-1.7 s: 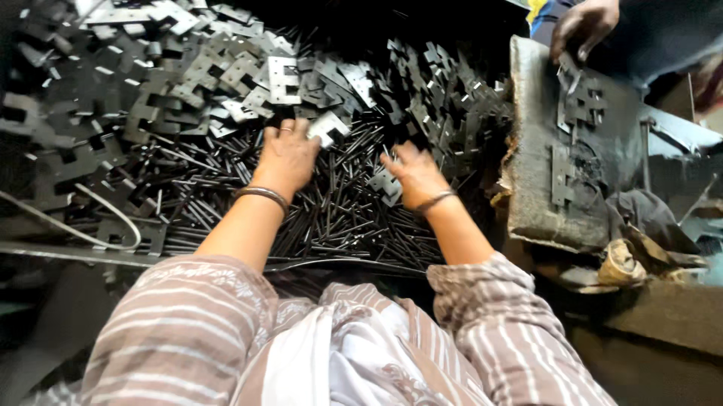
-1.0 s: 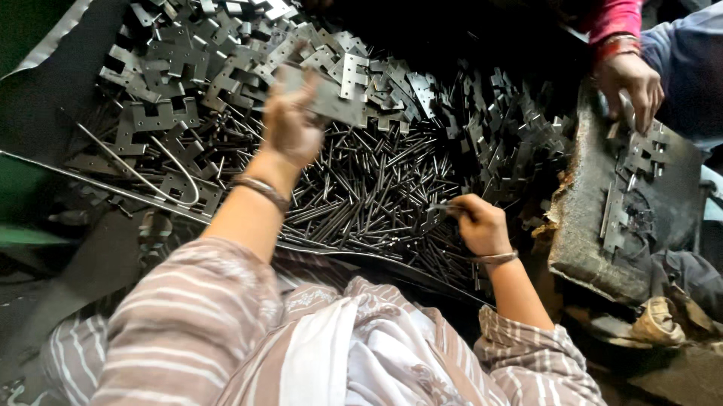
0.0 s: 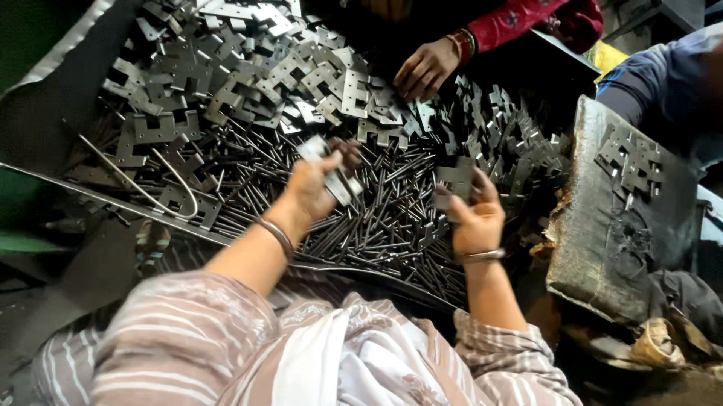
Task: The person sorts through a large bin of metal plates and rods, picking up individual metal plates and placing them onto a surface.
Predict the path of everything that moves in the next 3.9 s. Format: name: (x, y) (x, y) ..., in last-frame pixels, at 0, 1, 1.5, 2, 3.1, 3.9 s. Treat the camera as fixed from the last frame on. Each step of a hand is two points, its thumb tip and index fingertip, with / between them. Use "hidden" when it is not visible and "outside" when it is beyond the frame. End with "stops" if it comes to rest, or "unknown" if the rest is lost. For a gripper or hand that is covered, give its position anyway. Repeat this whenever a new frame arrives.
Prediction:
silver notched hinge plate: (328, 169) (651, 217) (618, 254) (618, 254) hidden hidden
dark notched hinge plate: (454, 184) (655, 223) (622, 257) hidden hidden hidden
silver notched hinge plate: hidden (309, 121) (323, 178) (345, 158) (343, 200) (640, 188)
dark notched hinge plate: hidden hidden (433, 233) (439, 240) (389, 184) (641, 193)
left hand: (337, 146)/(342, 140) (328, 141)/(316, 132) (307, 187)/(303, 179) (333, 207)/(348, 155) (357, 185)/(369, 184) (250, 180)/(259, 162)
right hand: (450, 200)/(468, 170) (615, 240)/(649, 224) (435, 243)/(435, 214) (454, 242)/(449, 228) (392, 214)/(393, 181) (623, 208)/(645, 183)

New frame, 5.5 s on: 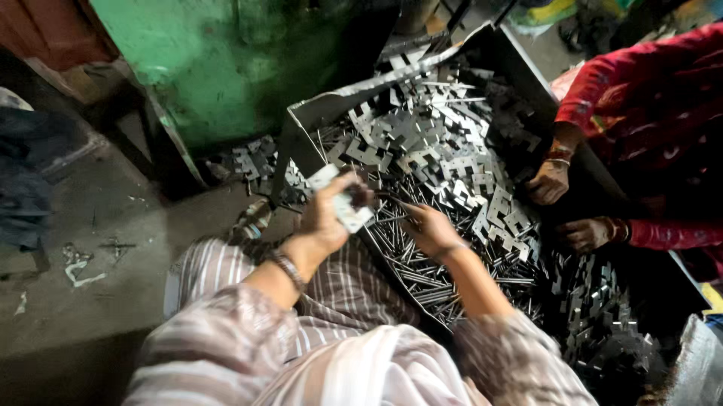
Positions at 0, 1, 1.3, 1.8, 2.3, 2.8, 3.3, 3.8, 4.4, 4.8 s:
U-shaped metal rod tool: (384, 208) (362, 173) (423, 199) (432, 199) (368, 155) (365, 190) (439, 254) (474, 258) (389, 229) (454, 277)
silver notched hinge plate: (341, 197) (299, 135) (352, 137) (354, 141) (353, 139) (353, 135) (359, 138) (356, 142) (354, 139) (349, 143)
left hand: (348, 179)/(352, 179) (313, 136)/(309, 135) (342, 146)/(346, 128) (331, 148)/(341, 134) (338, 144)/(346, 127) (339, 135)/(344, 124) (341, 138)/(346, 128) (338, 146)/(346, 130) (331, 144)/(342, 128) (324, 150)/(336, 121)
right hand: (403, 228)/(402, 210) (377, 177)/(374, 169) (444, 244)/(431, 213) (437, 261)/(424, 228) (386, 196)/(391, 144) (396, 235)/(403, 186) (477, 306)/(476, 247) (508, 321)/(520, 263) (431, 281)/(413, 228) (498, 335)/(483, 272)

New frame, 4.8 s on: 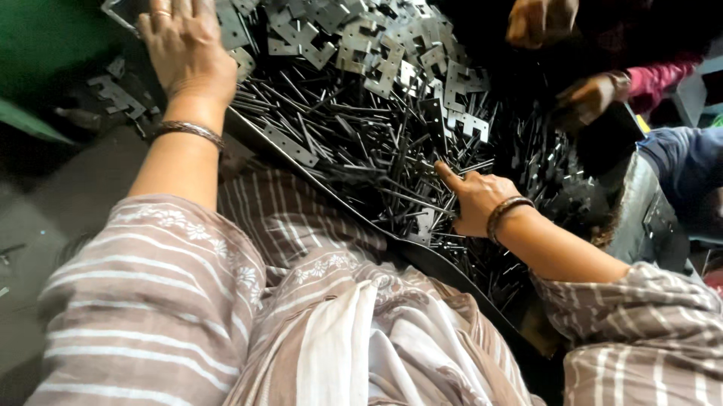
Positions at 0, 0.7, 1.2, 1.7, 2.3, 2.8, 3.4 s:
U-shaped metal rod tool: (409, 186) (481, 225) (489, 126) outside (394, 102) (487, 36) outside
silver notched hinge plate: (232, 25) (223, 47) (225, 24) (240, 7) outside outside outside
left hand: (199, 44)/outside (191, 58)/(193, 35) (197, 26)/(196, 4) (214, 14)/outside outside (212, 7)/outside (226, 5)/outside
right hand: (462, 222)/(439, 160) (506, 268)/(508, 215) (489, 179)/(493, 145) outside (423, 148)/(428, 86) (480, 101)/(519, 50) (424, 46)/(447, 7)

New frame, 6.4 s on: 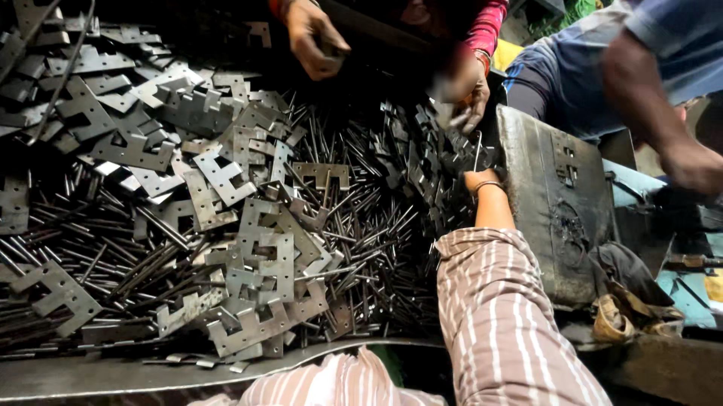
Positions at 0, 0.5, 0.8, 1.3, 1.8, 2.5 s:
U-shaped metal rod tool: (477, 156) (485, 189) (430, 232) (481, 203) (487, 219) (494, 218)
right hand: (464, 175)/(477, 181) (483, 241)/(476, 237) (440, 278)/(459, 245) (467, 210)/(481, 220) (485, 250)/(489, 252) (484, 247)/(504, 254)

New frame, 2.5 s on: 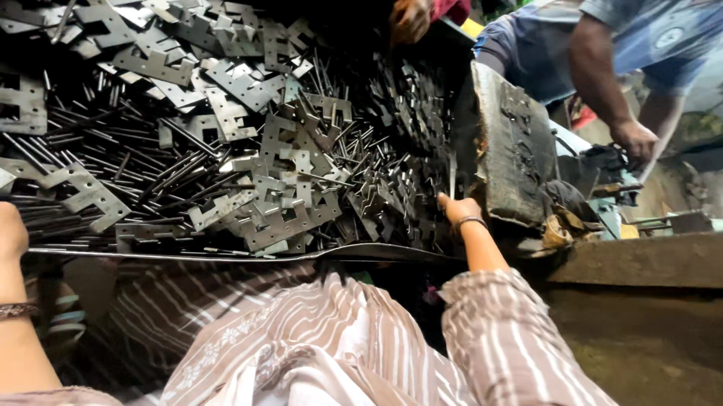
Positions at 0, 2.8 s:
U-shaped metal rod tool: (450, 175) (358, 164)
right hand: (440, 200)/(457, 208) (352, 158)/(355, 155)

